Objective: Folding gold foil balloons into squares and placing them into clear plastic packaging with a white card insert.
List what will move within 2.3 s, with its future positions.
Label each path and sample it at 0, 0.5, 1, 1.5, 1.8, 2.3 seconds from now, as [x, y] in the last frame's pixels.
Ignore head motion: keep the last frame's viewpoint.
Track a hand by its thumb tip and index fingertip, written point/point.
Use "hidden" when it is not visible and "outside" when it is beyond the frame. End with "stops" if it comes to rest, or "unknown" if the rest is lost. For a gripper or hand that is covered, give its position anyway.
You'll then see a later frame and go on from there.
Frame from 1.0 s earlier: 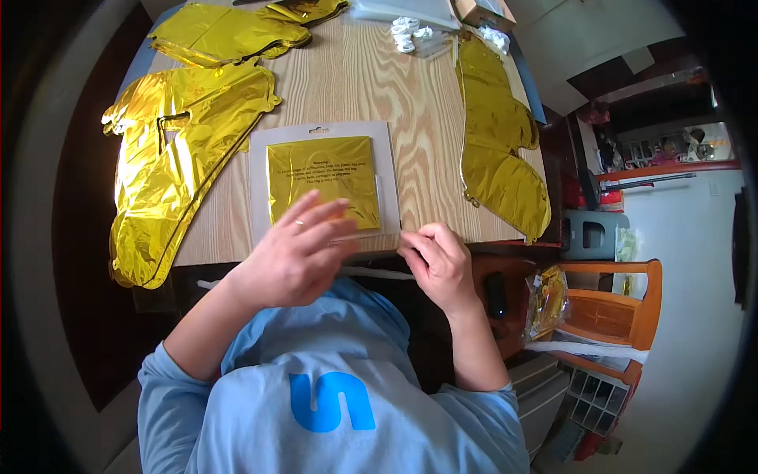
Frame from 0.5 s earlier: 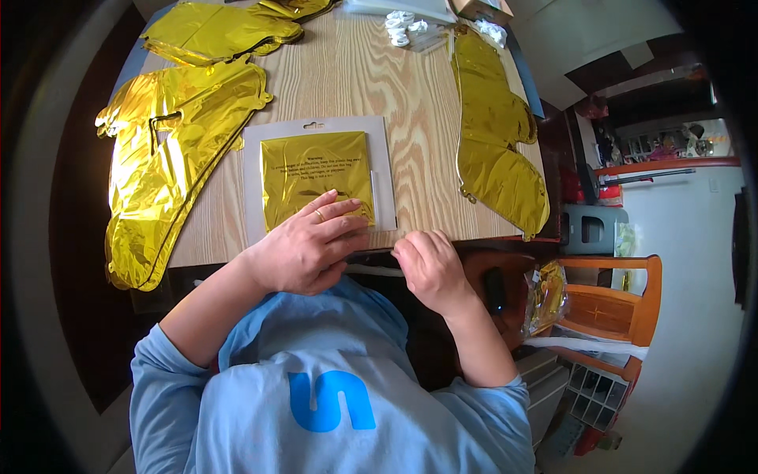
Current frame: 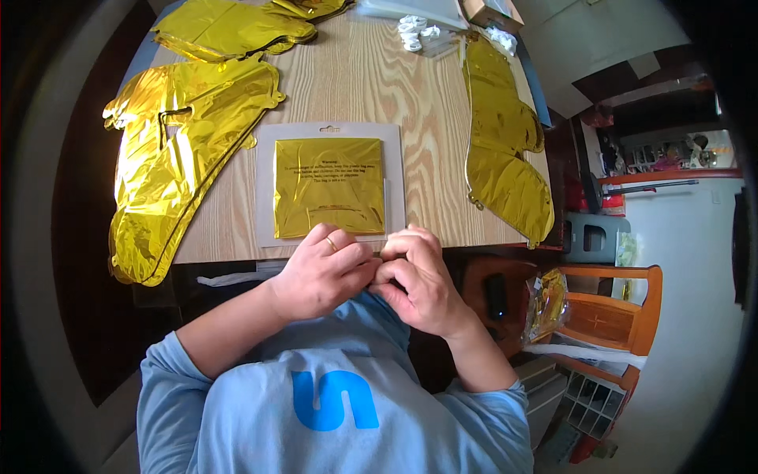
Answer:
left hand: [359, 286]/[373, 265] [185, 290]/[187, 290] [125, 293]/[117, 292] [111, 266]/[108, 276] [218, 344]/[211, 327] [279, 262]/[285, 248]
right hand: [376, 282]/[385, 277] [384, 284]/[395, 271] [387, 283]/[399, 270] [388, 283]/[396, 269] [385, 284]/[386, 252] [392, 258]/[390, 245]

